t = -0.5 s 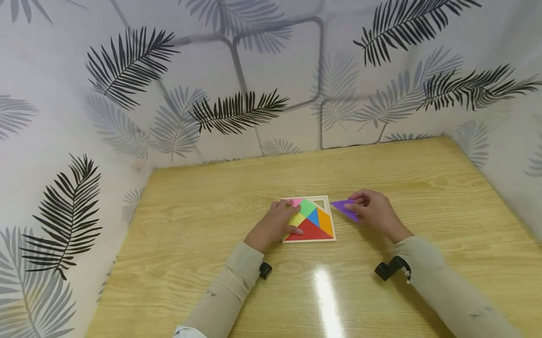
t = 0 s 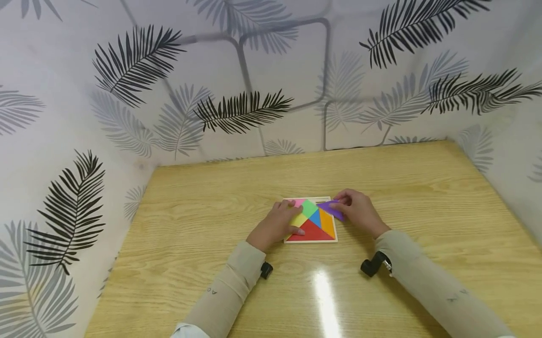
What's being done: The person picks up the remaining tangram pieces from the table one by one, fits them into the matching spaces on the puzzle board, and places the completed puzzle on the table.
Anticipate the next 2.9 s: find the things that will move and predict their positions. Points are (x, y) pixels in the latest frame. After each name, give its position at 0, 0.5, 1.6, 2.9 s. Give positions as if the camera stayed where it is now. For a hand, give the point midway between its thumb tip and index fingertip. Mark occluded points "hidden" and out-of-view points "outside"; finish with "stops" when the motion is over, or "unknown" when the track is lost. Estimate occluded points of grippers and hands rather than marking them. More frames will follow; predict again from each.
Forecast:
purple triangular tangram piece: (333, 208) (326, 204) stops
right hand: (329, 201) (323, 197) (321, 199) (310, 212)

